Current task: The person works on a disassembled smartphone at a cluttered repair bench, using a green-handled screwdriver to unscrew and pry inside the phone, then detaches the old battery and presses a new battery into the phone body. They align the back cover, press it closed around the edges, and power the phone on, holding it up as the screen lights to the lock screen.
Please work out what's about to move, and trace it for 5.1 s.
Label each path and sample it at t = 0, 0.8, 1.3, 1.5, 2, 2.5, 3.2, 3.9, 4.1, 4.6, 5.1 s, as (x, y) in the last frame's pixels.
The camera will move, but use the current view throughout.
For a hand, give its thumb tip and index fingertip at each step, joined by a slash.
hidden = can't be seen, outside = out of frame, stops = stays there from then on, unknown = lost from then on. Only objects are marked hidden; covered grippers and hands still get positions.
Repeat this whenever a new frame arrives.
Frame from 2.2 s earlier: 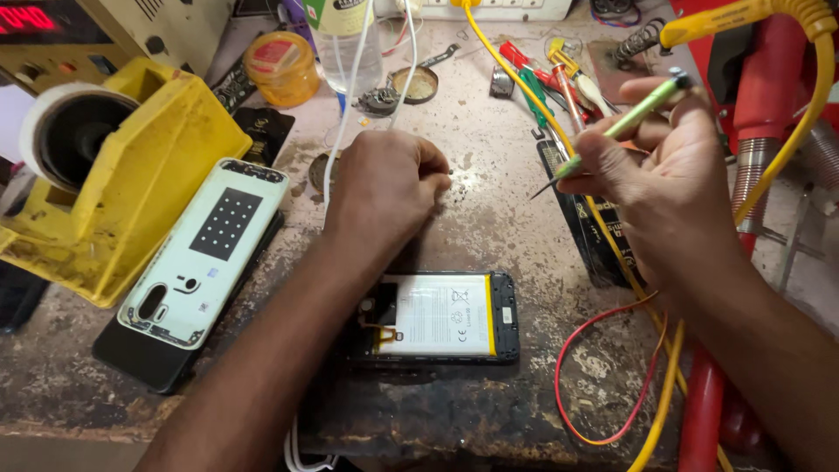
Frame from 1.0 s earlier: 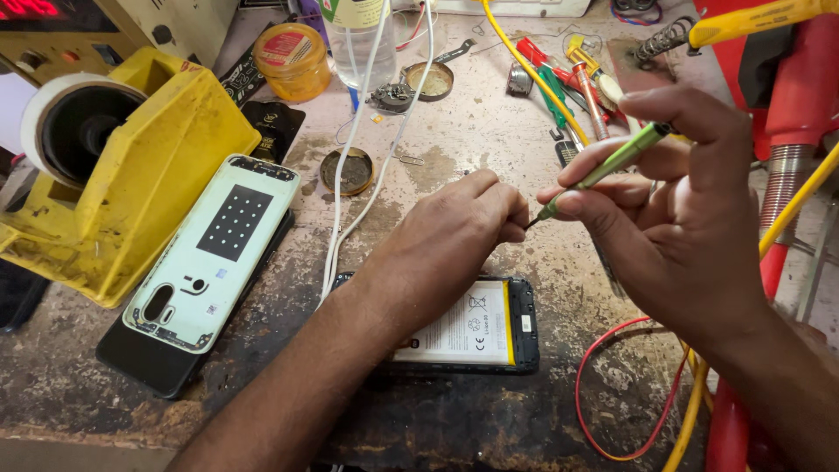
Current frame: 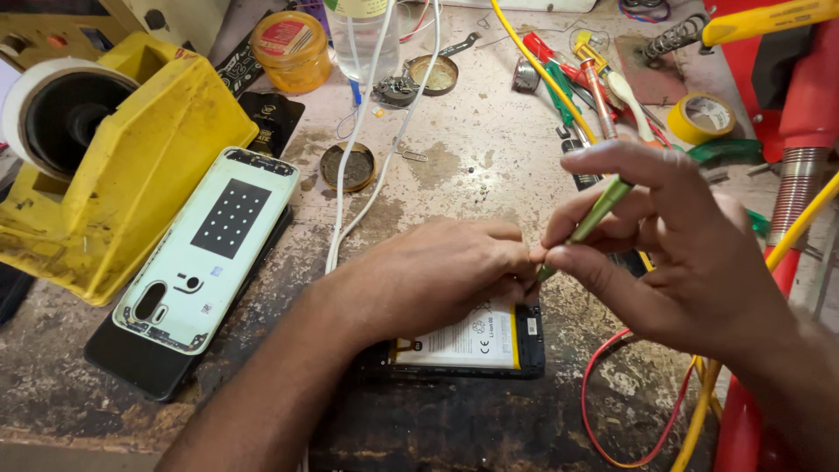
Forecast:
green-handled screwdriver: (586, 227) (575, 242) (581, 244) (575, 252) (577, 250) (568, 268) (672, 184) (629, 206) (594, 227) (590, 227) (590, 238)
left hand: (515, 307)/(528, 291) (516, 298)/(520, 288) (468, 197)/(464, 184) (482, 199)/(474, 181) (497, 165)/(477, 169) (518, 218)/(512, 212) (548, 261)/(530, 238) (543, 270)/(538, 259) (534, 281)/(542, 280) (523, 279)/(539, 280) (466, 200)/(472, 186)
right hand: (560, 267)/(580, 159) (546, 281)/(567, 191) (550, 280)/(541, 189) (547, 284)/(542, 189) (554, 287)/(544, 203) (539, 295)/(535, 209) (634, 190)/(723, 98) (594, 234)/(629, 122) (566, 256)/(583, 161) (560, 257)/(575, 163) (553, 268)/(564, 182)

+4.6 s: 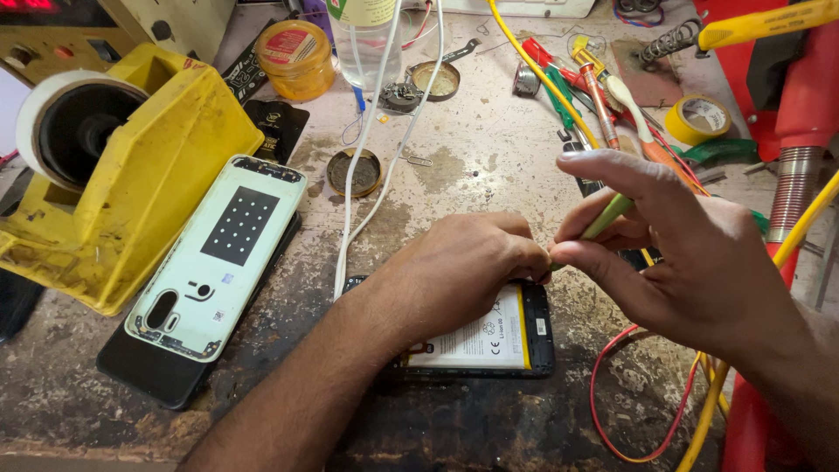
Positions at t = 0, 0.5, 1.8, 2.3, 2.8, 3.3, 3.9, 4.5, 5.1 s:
green-handled screwdriver: (594, 228) (592, 238) (579, 252) (630, 186) (666, 164) (613, 231) (602, 257) (586, 256) (595, 256)
left hand: (527, 280)/(543, 281) (469, 203)/(474, 189) (487, 180)/(474, 172) (507, 192)/(495, 187) (558, 242)/(541, 220) (549, 309)/(547, 298) (539, 304)/(548, 303) (468, 202)/(464, 190) (498, 187)/(483, 179)
right hand: (564, 258)/(577, 165) (557, 269)/(566, 184) (560, 277)/(542, 199) (587, 210)/(622, 105) (637, 166)/(707, 78) (599, 253)/(595, 159) (570, 292)/(570, 218) (575, 300)/(554, 195) (566, 286)/(539, 192)

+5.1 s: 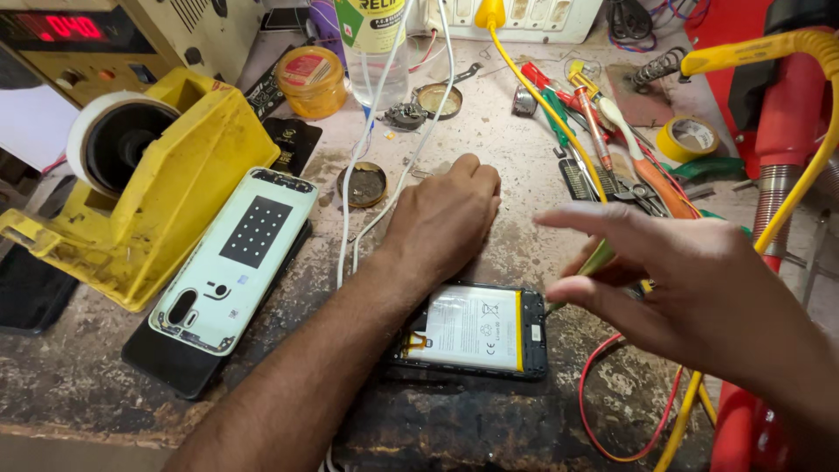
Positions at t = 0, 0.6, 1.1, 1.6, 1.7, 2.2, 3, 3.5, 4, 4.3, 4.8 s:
green-handled screwdriver: (589, 266) (573, 291) (635, 190) (639, 183) (638, 184) (627, 191) (622, 193) (646, 189) (634, 211) (618, 228) (581, 299)
left hand: (499, 200)/(485, 193) (489, 202)/(475, 190) (538, 239)/(537, 229) (522, 263)/(513, 253) (525, 280)/(524, 268) (525, 302)/(527, 294) (515, 229)/(516, 224) (527, 221)/(503, 154) (523, 247)/(536, 189) (539, 281)/(524, 215) (513, 326)/(568, 244)
right hand: (561, 295)/(535, 205) (562, 312)/(531, 234) (604, 201)/(644, 106) (610, 192)/(652, 99) (615, 195)/(653, 108) (602, 203)/(632, 117) (596, 204)/(627, 120) (618, 196)/(683, 106) (602, 228)/(670, 131) (599, 261)/(625, 165) (566, 334)/(542, 254)

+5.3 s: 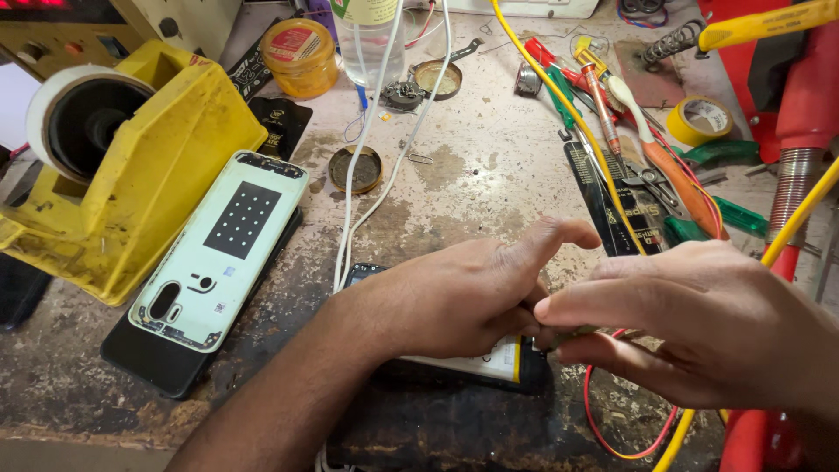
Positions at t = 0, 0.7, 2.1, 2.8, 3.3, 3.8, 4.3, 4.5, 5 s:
green-handled screwdriver: (573, 333) (574, 288) (584, 255) (637, 171) (629, 179) (664, 171) (616, 216) (609, 232) (581, 268)
opened black smartphone with white battery: (448, 362) (458, 312) (454, 300) (445, 305) stops
left hand: (540, 326)/(593, 238) (471, 368)/(497, 205) (483, 362)/(490, 230) (466, 195)/(465, 182) (509, 189)/(488, 188) (547, 232)/(527, 213) (532, 277)/(518, 256) (522, 288)/(527, 284) (504, 329)/(521, 328)
right hand: (577, 363)/(561, 309) (570, 317)/(547, 241) (581, 282)/(564, 185) (612, 171)/(648, 96) (607, 181)/(648, 100) (641, 165)/(698, 91) (589, 239)/(633, 122) (576, 263)/(597, 152) (561, 297)/(556, 203)

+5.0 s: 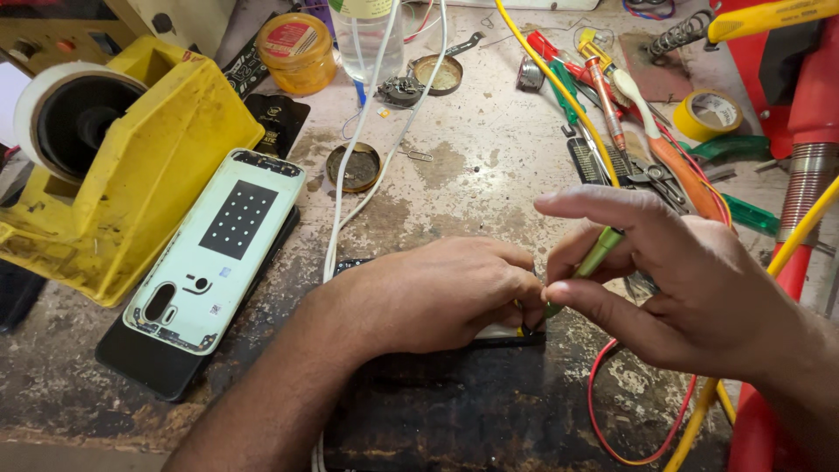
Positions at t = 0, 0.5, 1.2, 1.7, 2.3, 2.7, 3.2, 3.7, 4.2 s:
green-handled screwdriver: (585, 267) (571, 306) (581, 296) (570, 297) (665, 174) (706, 163) (674, 200) (597, 263) (593, 293)
opened black smartphone with white battery: (472, 338) (444, 304) (442, 310) (444, 318) stops
left hand: (506, 329)/(523, 327) (489, 269)/(484, 233) (490, 306)/(487, 253) (452, 201)/(447, 181) (539, 216)/(527, 211) (547, 210)/(519, 139) (558, 245)/(539, 188) (541, 285)/(559, 269) (524, 311)/(574, 223)
right hand: (564, 297)/(559, 200) (551, 342)/(536, 254) (571, 331)/(541, 254) (572, 319)/(550, 217) (641, 172)/(707, 64) (697, 148)/(783, 57) (644, 217)/(707, 106) (568, 290)/(575, 199) (560, 334)/(553, 245)

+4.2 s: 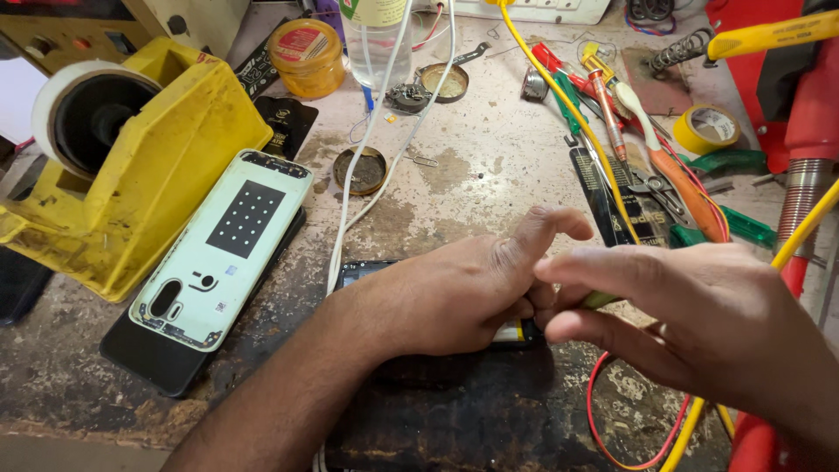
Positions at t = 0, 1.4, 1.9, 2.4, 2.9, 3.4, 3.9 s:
green-handled screwdriver: (593, 300) (575, 308) (578, 300) (663, 201) (634, 218) (591, 238) (588, 244)
left hand: (523, 317)/(575, 232) (499, 190)/(485, 173) (513, 220)/(511, 146) (540, 272)/(549, 153) (525, 258)/(535, 136) (513, 271)/(550, 181) (504, 272)/(552, 175)
right hand: (560, 340)/(554, 252) (565, 342)/(529, 264) (564, 336)/(537, 265) (626, 212)/(684, 107) (598, 230)/(651, 156) (568, 256)/(601, 157) (561, 271)/(579, 174)

